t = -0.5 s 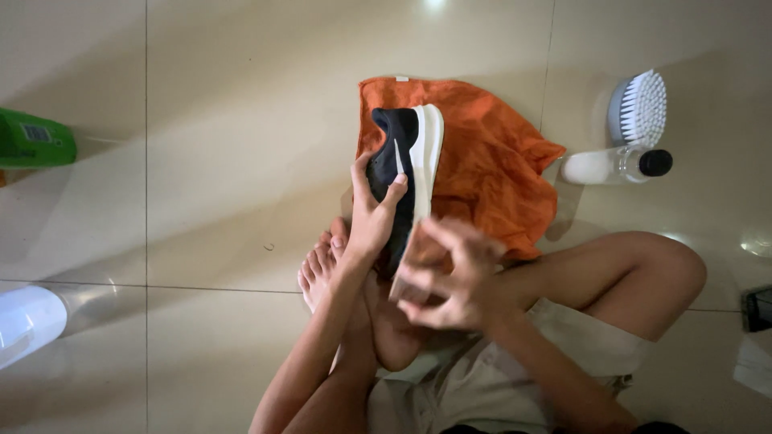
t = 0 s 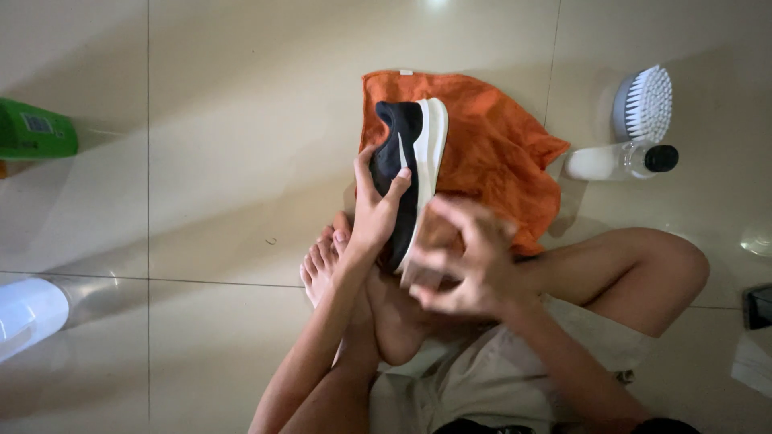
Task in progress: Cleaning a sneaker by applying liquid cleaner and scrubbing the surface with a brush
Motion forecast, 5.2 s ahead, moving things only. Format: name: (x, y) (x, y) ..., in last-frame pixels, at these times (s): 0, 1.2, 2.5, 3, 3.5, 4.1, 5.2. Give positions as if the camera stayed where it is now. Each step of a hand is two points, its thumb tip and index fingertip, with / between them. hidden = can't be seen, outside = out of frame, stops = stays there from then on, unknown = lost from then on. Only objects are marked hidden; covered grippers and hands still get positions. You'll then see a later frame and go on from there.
black sneaker with white sole: (410, 178) (413, 174) (425, 158) (417, 157) (416, 158) (416, 165) (411, 168)
wooden scrub brush: (431, 247) (422, 260) (484, 211) (469, 205) (445, 225) (423, 266) (425, 261)
left hand: (405, 165)/(376, 141) (411, 165)/(383, 144) (407, 125)/(391, 118) (397, 127)/(384, 116) (399, 129)/(383, 120) (401, 143)/(386, 137) (394, 149)/(380, 146)
right hand: (412, 289)/(408, 254) (402, 295)/(411, 267) (464, 255)/(497, 208) (447, 253)/(470, 204) (422, 270)/(439, 229) (409, 307)/(417, 270) (411, 301)/(422, 261)

